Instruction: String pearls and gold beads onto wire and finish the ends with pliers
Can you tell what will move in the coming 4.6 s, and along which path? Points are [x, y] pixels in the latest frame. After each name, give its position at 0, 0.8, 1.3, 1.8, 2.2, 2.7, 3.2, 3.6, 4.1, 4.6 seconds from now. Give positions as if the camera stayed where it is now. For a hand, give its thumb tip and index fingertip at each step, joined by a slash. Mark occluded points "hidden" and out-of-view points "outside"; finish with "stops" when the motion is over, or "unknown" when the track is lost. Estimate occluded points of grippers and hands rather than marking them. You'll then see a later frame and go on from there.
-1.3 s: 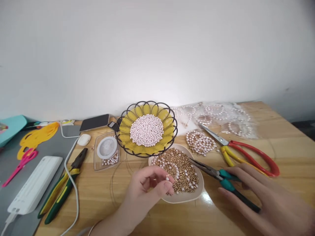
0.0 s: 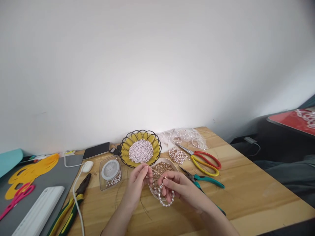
pearl and gold bead strand: [166, 194] [169, 196] [168, 192] [160, 184] [159, 186] [161, 187] stops
left hand: [152, 164]/[151, 175] [172, 190]/[166, 181] [171, 187]/[165, 179] [166, 183]/[162, 177] [167, 185]/[164, 188] [164, 180]/[165, 181] [169, 183]/[170, 188] [162, 177]/[166, 190] [161, 183]/[165, 195] [162, 186]/[167, 196]
right hand: [159, 179]/[156, 184] [162, 177]/[162, 185] [161, 178]/[165, 185] [167, 187]/[167, 191] [166, 189]/[167, 191] [173, 182]/[174, 188] [165, 180]/[166, 183] [163, 162]/[161, 158] [160, 166]/[159, 160] [159, 167]/[157, 161]

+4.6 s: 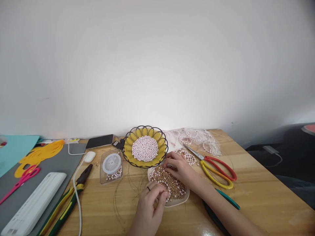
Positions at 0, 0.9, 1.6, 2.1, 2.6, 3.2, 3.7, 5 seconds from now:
pearl and gold bead strand: [166, 191] [165, 190] [168, 199] [168, 212] [166, 198] [165, 202] [164, 199] [166, 196]
left hand: [165, 190]/[169, 202] [159, 188]/[164, 192] [167, 195]/[172, 200] [171, 202]/[176, 205] [185, 216]/[185, 212] [184, 220]/[186, 215] [183, 218]/[186, 215] [180, 213]/[181, 211]
right hand: [162, 167]/[161, 161] [174, 175]/[168, 173] [169, 197]/[170, 197] [172, 205]/[168, 211] [154, 185]/[148, 185] [140, 194]/[137, 187] [140, 193]/[137, 185] [141, 184]/[142, 181]

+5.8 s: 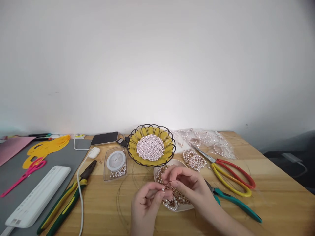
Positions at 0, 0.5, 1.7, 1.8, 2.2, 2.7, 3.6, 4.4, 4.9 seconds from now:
left hand: [163, 189]/[164, 189] [166, 192]/[165, 193] [162, 191]/[163, 189] [162, 191]/[163, 188] [162, 190]/[163, 192] [161, 188]/[163, 194] [159, 186]/[162, 191] [155, 184]/[155, 186] [151, 186]/[152, 193]
right hand: [170, 182]/[171, 185] [169, 187]/[169, 191] [163, 191]/[164, 191] [163, 189]/[165, 191] [162, 191]/[166, 192] [161, 192]/[165, 193] [163, 192]/[166, 191] [163, 187]/[168, 188] [160, 195]/[166, 198]

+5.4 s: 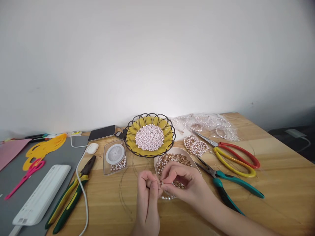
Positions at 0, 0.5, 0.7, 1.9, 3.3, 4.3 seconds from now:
left hand: [155, 179]/[154, 184] [155, 180]/[156, 185] [156, 179]/[159, 185] [154, 177]/[156, 184] [153, 181]/[155, 184] [160, 179]/[163, 180]
right hand: [158, 186]/[167, 192] [158, 184]/[169, 192] [161, 182]/[170, 190] [160, 185]/[166, 184] [157, 189]/[164, 184] [159, 176]/[162, 180]

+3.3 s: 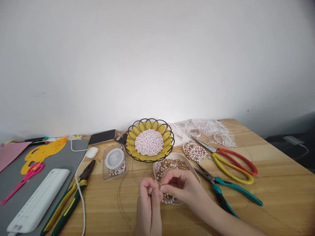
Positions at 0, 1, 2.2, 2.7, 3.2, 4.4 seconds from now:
pearl and gold bead strand: [166, 198] [169, 196] [169, 196] [172, 198] [173, 199] [171, 191]
left hand: [153, 186]/[155, 190] [159, 185]/[163, 185] [160, 185]/[165, 188] [168, 195]/[167, 198] [169, 194]/[166, 191] [178, 179]/[178, 184]
right hand: [156, 195]/[163, 189] [158, 181]/[161, 186] [160, 181]/[165, 183] [162, 188]/[163, 193] [164, 192]/[159, 187] [233, 207]/[212, 171]

